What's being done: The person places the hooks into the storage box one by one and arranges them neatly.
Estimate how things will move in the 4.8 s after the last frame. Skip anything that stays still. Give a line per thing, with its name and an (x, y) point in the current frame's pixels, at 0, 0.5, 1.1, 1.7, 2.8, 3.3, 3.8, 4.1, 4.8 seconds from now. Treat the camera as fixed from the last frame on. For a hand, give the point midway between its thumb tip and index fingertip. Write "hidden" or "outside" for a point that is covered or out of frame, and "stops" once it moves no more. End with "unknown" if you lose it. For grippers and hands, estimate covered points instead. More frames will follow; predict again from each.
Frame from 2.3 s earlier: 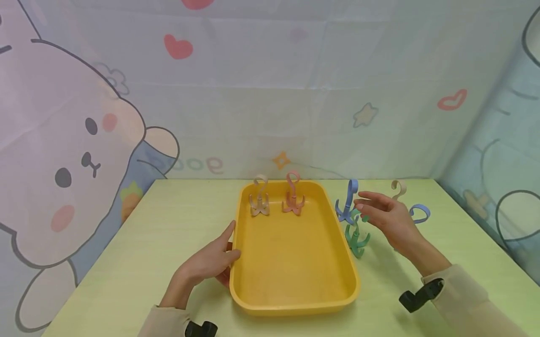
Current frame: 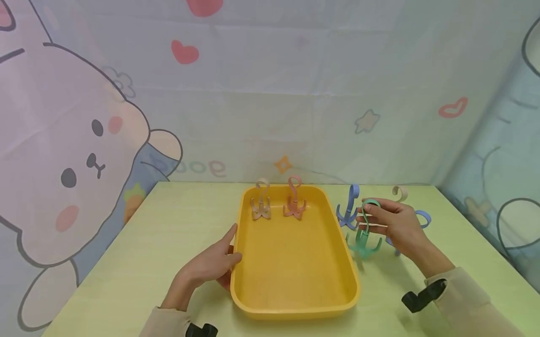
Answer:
green plastic hook: (364, 232) (361, 219) (348, 214) (340, 212) (320, 216) (311, 217) (297, 219) (291, 219) (283, 220)
right hand: (355, 204) (351, 192) (340, 185) (331, 183) (312, 188) (304, 188) (290, 190) (285, 191) (277, 194)

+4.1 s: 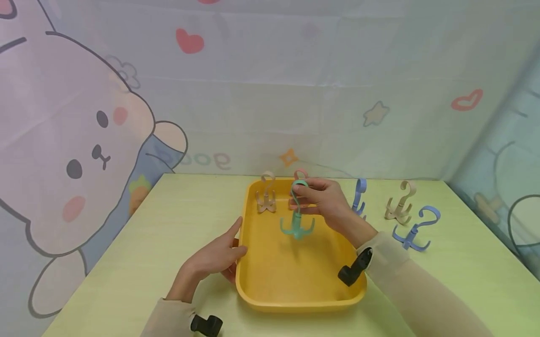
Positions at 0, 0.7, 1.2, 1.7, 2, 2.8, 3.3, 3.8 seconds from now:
green plastic hook: (297, 214) (288, 215) (282, 217) (275, 217) (273, 218) (266, 217) stops
right hand: (291, 185) (283, 188) (275, 192) (268, 193) (265, 194) (258, 193) (255, 193) (253, 196)

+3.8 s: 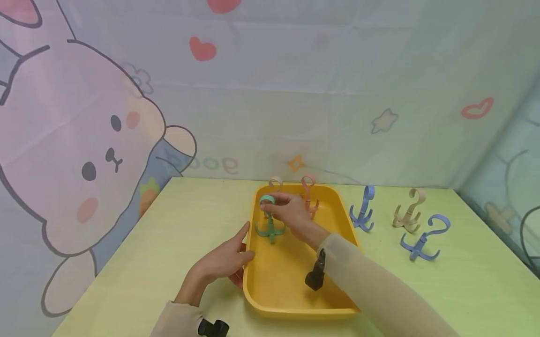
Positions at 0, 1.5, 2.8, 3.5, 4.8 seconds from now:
right hand: (261, 200) (325, 196) (384, 215) (409, 227) (428, 231)

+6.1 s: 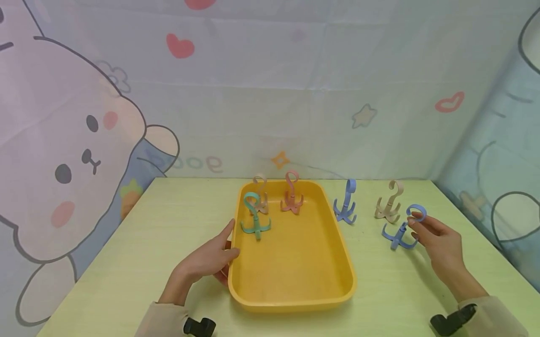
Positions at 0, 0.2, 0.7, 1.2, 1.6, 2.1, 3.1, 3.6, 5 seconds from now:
blue plastic hook: (402, 228) (402, 228) (398, 229) (397, 231) (395, 230) (391, 228) (377, 218) (362, 213) (317, 205)
right hand: (399, 214) (398, 213) (397, 214) (398, 212) (395, 212) (390, 208) (377, 198) (361, 192) (315, 183)

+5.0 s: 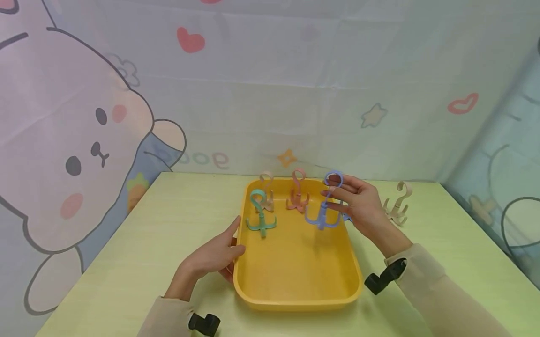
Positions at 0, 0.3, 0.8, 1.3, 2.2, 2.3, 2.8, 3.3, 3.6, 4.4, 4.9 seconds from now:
blue plastic hook: (325, 205) (319, 205) (312, 205) (302, 209) stops
right hand: (323, 183) (318, 183) (311, 184) (301, 188) (298, 191) (298, 191) (300, 192) (300, 193) (300, 195) (308, 189) (332, 184)

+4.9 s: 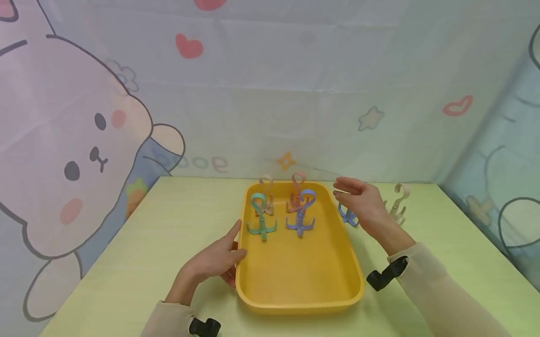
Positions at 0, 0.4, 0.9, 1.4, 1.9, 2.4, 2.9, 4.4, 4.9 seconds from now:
right hand: (331, 186) (347, 184) (354, 187) (360, 188) (354, 189) (348, 188) (344, 189) (342, 191) (347, 189)

